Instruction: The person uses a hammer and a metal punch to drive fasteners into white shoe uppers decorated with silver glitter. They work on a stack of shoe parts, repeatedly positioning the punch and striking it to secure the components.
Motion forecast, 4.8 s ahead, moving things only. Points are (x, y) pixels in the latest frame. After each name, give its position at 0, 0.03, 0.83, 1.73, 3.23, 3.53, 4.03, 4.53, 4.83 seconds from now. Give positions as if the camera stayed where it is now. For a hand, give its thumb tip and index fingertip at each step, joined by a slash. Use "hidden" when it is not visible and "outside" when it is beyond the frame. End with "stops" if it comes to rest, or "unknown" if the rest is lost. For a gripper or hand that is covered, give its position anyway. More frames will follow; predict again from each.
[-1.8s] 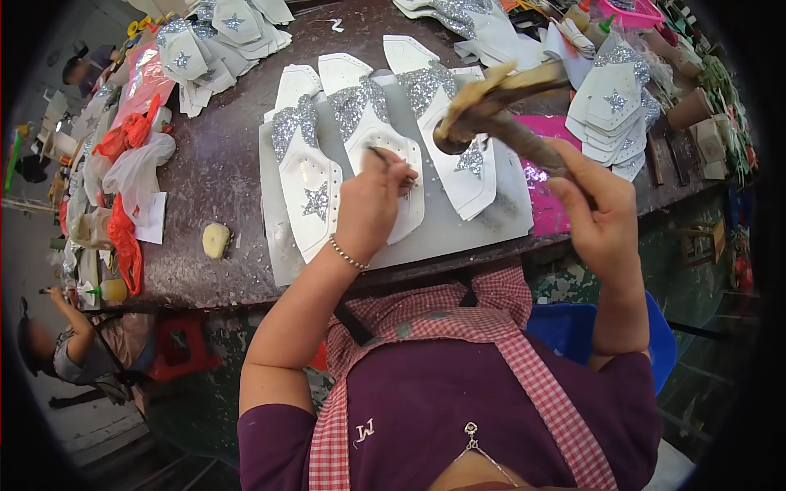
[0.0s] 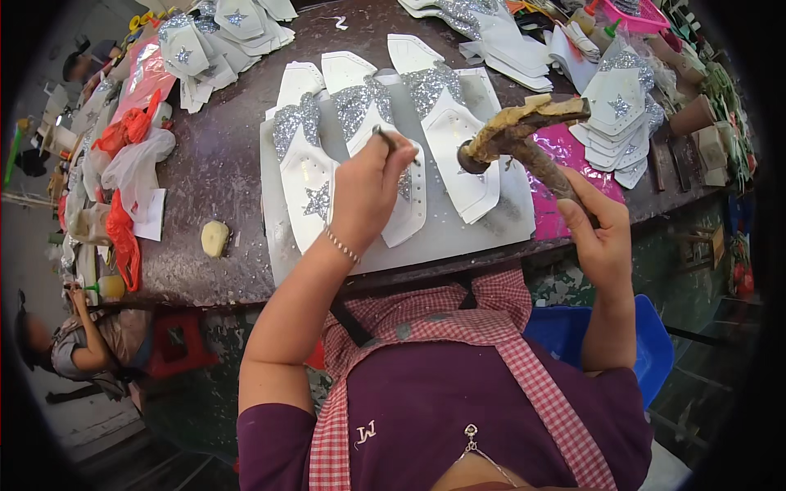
claw hammer with tape-wrapped head: (526, 147) (523, 147) (576, 102) (589, 135) (622, 115) (619, 129) (737, 175) (602, 133) (612, 125)
thin metal punch: (394, 144) (397, 140) (423, 146) (464, 107) (459, 118) (459, 129) (486, 136) (462, 139) (476, 146)
left hand: (403, 151)/(399, 155) (405, 145)/(401, 149) (428, 155)/(416, 152) (475, 116)/(464, 120) (470, 119)/(464, 124) (471, 135)/(463, 136) (490, 151)/(483, 144) (472, 146)/(464, 148) (485, 159)/(476, 154)
right hand: (562, 204)/(558, 171) (561, 203)/(556, 169) (571, 171)/(572, 122) (604, 187)/(603, 160) (632, 176)/(631, 145) (632, 185)/(633, 150) (696, 189)/(686, 138) (619, 189)/(619, 158) (634, 183)/(631, 150)

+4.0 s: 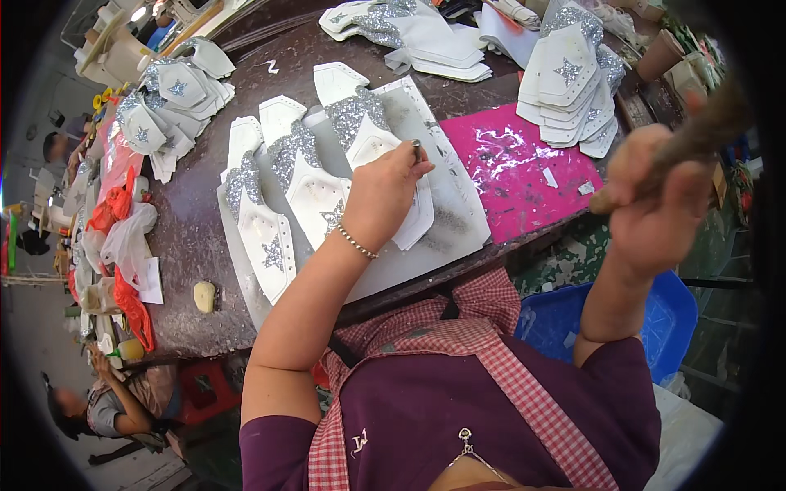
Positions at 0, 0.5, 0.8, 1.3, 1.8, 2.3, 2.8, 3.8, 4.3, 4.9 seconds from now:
claw hammer with tape-wrapped head: (712, 125) (530, 116) (539, 104) (528, 127) (671, 128) (532, 140) (545, 126) (525, 169) (517, 166) (545, 116)
thin metal punch: (416, 151) (394, 160) (408, 164) (393, 165) (423, 178) (386, 189) (411, 191) (364, 193) (387, 152) (376, 154)
left hand: (424, 165)/(416, 160) (405, 165)/(399, 168) (420, 175)/(410, 172) (409, 171)/(404, 178) (427, 193)/(417, 188) (402, 192)/(399, 192) (423, 205)/(408, 205) (375, 187)/(376, 191) (405, 156)/(395, 158) (385, 141)/(385, 152)
right hand: (655, 159)/(630, 94) (565, 175)/(561, 138) (579, 166)/(571, 125) (564, 187)/(560, 148) (609, 205)/(609, 154) (566, 203)/(563, 164) (584, 198)/(578, 154) (546, 205)/(543, 181) (533, 193)/(531, 170) (549, 164)/(554, 130)

